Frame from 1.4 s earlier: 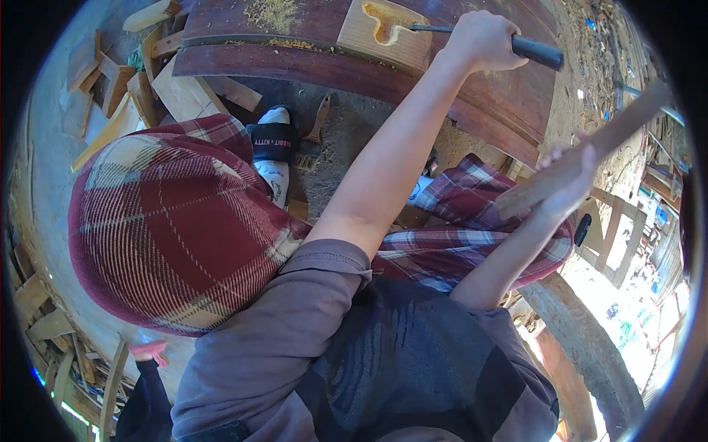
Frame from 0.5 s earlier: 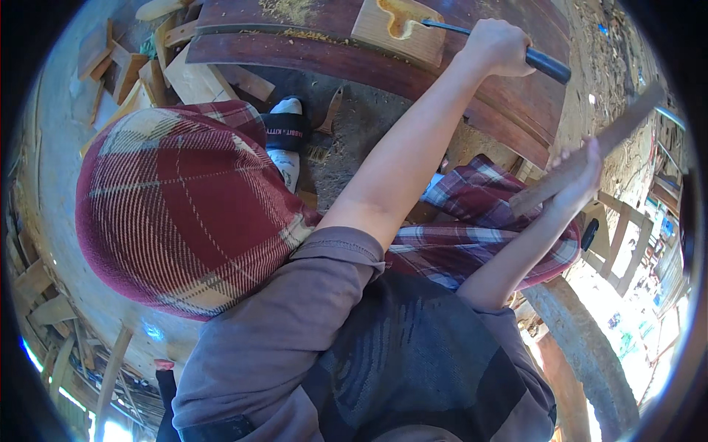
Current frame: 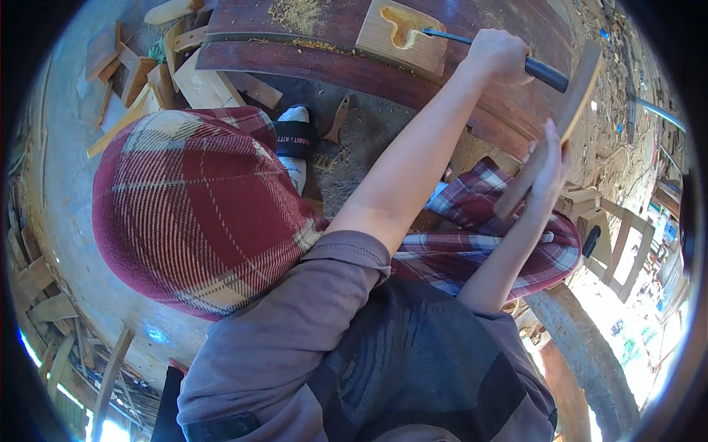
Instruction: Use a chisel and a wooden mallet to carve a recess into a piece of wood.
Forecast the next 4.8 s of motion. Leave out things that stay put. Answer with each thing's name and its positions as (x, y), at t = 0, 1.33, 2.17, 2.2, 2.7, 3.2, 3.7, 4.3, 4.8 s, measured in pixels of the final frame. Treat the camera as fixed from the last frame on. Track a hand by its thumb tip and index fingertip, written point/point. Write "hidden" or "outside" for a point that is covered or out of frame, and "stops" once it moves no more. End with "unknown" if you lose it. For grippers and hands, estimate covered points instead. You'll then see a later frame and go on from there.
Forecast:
dark-handled chisel: (533, 67) (528, 60) (511, 70) (510, 69) (499, 70) (493, 54) (502, 74) (522, 80) (519, 77)
long wooden mallet stick: (556, 133) (570, 146) (567, 140) (563, 144) (551, 122) (547, 121) (551, 130) stops
left hand: (529, 76)/(521, 66) (530, 69)/(521, 60) (513, 77)/(508, 65) (508, 75)/(505, 65) (504, 76)/(500, 67) (500, 64)/(496, 53) (508, 83)/(506, 71) (518, 81)/(522, 75) (516, 86)/(520, 74)
right hand: (552, 123)/(551, 128) (568, 136)/(562, 140) (559, 137)/(558, 142) (556, 137)/(555, 144) (538, 126)/(541, 140) (533, 127)/(538, 141) (534, 133)/(540, 147) (544, 131)/(547, 150) (541, 130)/(544, 141)

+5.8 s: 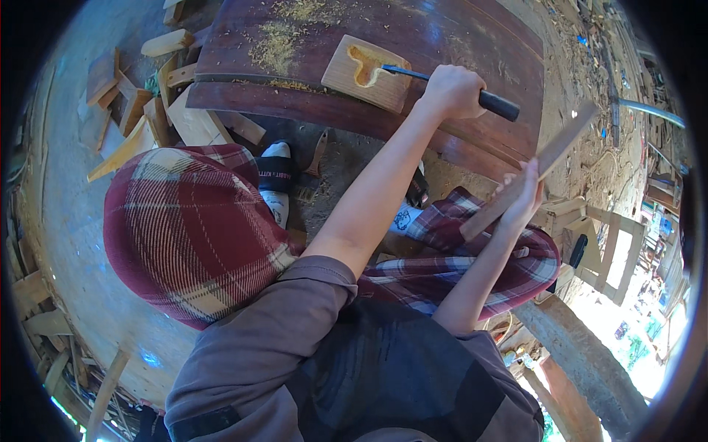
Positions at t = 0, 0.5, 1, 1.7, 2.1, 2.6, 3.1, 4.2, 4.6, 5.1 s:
dark-handled chisel: (487, 101) (476, 80) (487, 97) (485, 92) (478, 94) (483, 88) (488, 91) (488, 90) (486, 92) (482, 92)
long wooden mallet stick: (533, 173) (536, 177) (527, 166) (510, 165) (492, 159) (512, 162) (524, 168) (526, 170) (509, 159) (516, 161)
left hand: (481, 106)/(476, 100) (477, 93)/(474, 80) (482, 105)/(481, 95) (478, 96)/(476, 89) (474, 98)/(471, 92) (472, 95)/(469, 88) (478, 96)/(477, 92) (484, 97)/(478, 88) (480, 101)/(476, 89) (475, 100)/(468, 93)
right hand: (526, 160)/(516, 164) (541, 167)/(529, 168) (525, 160)/(516, 165) (507, 151)/(497, 160) (493, 148)/(481, 157) (521, 156)/(497, 159) (532, 163)/(508, 164) (524, 162)/(507, 164) (506, 156)/(498, 163) (518, 155)/(505, 159)

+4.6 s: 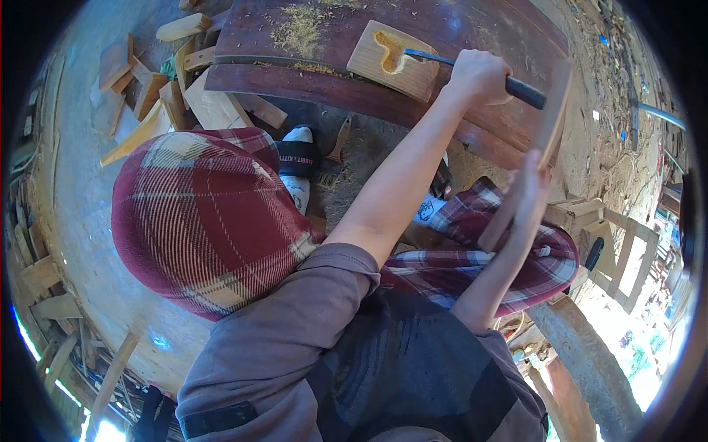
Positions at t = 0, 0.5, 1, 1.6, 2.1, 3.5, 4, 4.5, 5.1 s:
dark-handled chisel: (513, 86) (510, 86) (507, 84) (497, 82) (484, 82) (465, 47) (455, 39) (464, 30) (466, 19)
long wooden mallet stick: (535, 156) (543, 158) (537, 159) (541, 162) (498, 152) (508, 146) (511, 146) (569, 133) (551, 91)
left hand: (508, 95)/(504, 82) (503, 93)/(496, 85) (502, 91)/(496, 80) (493, 90)/(488, 80) (484, 87)/(478, 76) (477, 43)/(467, 43) (464, 24)/(454, 30) (466, 25)/(456, 23) (470, 20)/(460, 14)
right hand: (533, 152)/(524, 159) (546, 152)/(531, 155) (532, 147)/(520, 154) (542, 154)/(529, 159) (496, 136)/(486, 143) (504, 140)/(494, 151) (509, 140)/(498, 143) (565, 130)/(551, 122) (523, 79)/(534, 88)

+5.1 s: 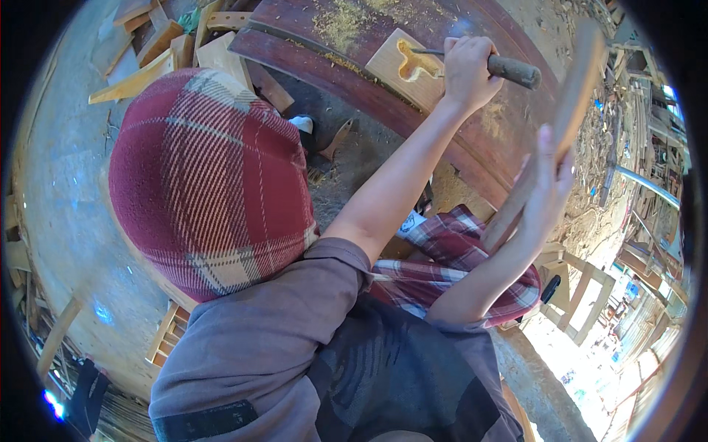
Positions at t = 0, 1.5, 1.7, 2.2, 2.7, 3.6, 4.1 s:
dark-handled chisel: (497, 65) (496, 66) (493, 66) (481, 60) (484, 68) (489, 71) (496, 56)
long wooden mallet stick: (554, 144) (554, 152) (552, 153) (554, 156) (551, 154) (568, 157) (537, 140)
left hand: (499, 67)/(493, 60) (501, 66)/(497, 59) (496, 65)/(492, 59) (491, 52)/(480, 53) (497, 59)/(483, 60) (496, 62)/(486, 63) (499, 59)/(490, 53)
right hand: (537, 130)/(538, 138) (541, 149)/(542, 155) (540, 149)/(540, 156) (542, 151)/(542, 158) (540, 151)/(543, 159) (554, 158)/(546, 151) (527, 136)/(533, 144)

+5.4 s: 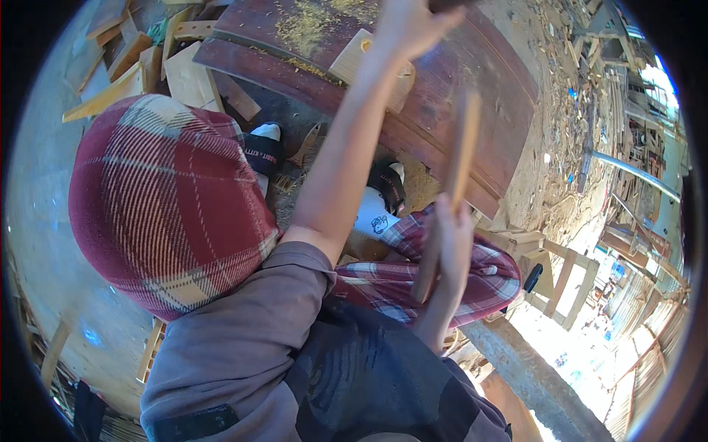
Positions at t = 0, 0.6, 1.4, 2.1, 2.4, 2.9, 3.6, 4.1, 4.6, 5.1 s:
dark-handled chisel: (440, 4) outside (366, 3) (485, 64) (484, 75) (478, 74) (472, 73) (484, 72) (491, 67) (481, 63)
long wooden mallet stick: (451, 197) (397, 194) (413, 163) (437, 182) (435, 182) (435, 184) (544, 200) (514, 152) (536, 154) (538, 161)
wood block with carved recess: (367, 66) (367, 66) (386, 57) (373, 68) stops
left hand: (463, 7)/outside outside outside (489, 69)/(480, 57) (491, 83)/(484, 73) (490, 83)/(480, 75) (483, 79)/(472, 74) (493, 79)/(482, 74) (496, 72)/(485, 69) (490, 69)/(478, 66)
right hand: (440, 198)/(439, 203) (409, 185)/(376, 192) (416, 151)/(405, 164) (445, 159)/(424, 170) (447, 159)/(426, 169) (446, 159)/(426, 169) (545, 213)/(523, 173) (491, 161)/(496, 164) (518, 150)/(513, 159) (526, 164)/(520, 167)

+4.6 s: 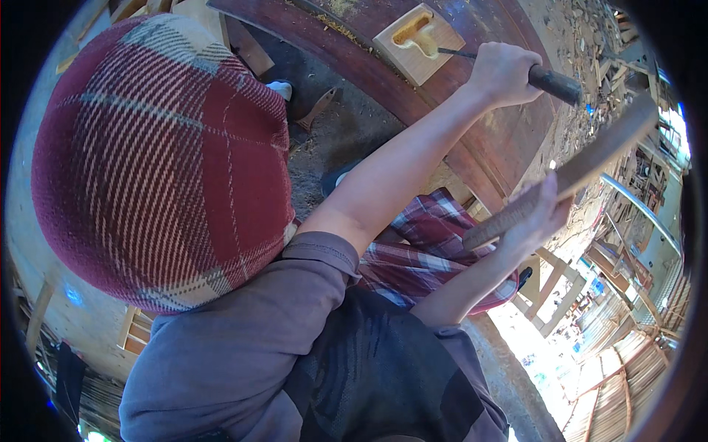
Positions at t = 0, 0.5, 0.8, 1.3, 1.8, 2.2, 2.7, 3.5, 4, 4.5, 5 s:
dark-handled chisel: (538, 76) (530, 70) (527, 66) (521, 57) (520, 60) (515, 60) (523, 66) (525, 68) (529, 74) (530, 71) (529, 64)
long wooden mallet stick: (568, 178) (565, 183) (562, 181) (563, 179) (559, 177) (561, 181) (561, 183) (567, 188) (579, 211) (564, 192) (563, 189)
left hand: (542, 83)/(531, 77) (538, 78)/(526, 71) (539, 77)/(527, 70) (536, 63)/(523, 59) (531, 63)/(519, 59) (529, 64)/(520, 59) (537, 76)/(522, 67) (537, 79)/(523, 71) (537, 82)/(525, 76) (538, 81)/(527, 74) (545, 74)/(534, 64)
right hand: (553, 169)/(542, 174) (554, 183)/(545, 182) (548, 182)/(540, 178) (548, 181)/(539, 176) (543, 179)/(537, 175) (545, 185)/(542, 178) (549, 189)/(543, 179) (552, 196)/(550, 182) (572, 208)/(564, 190) (556, 195)/(550, 185) (549, 191)/(544, 182)

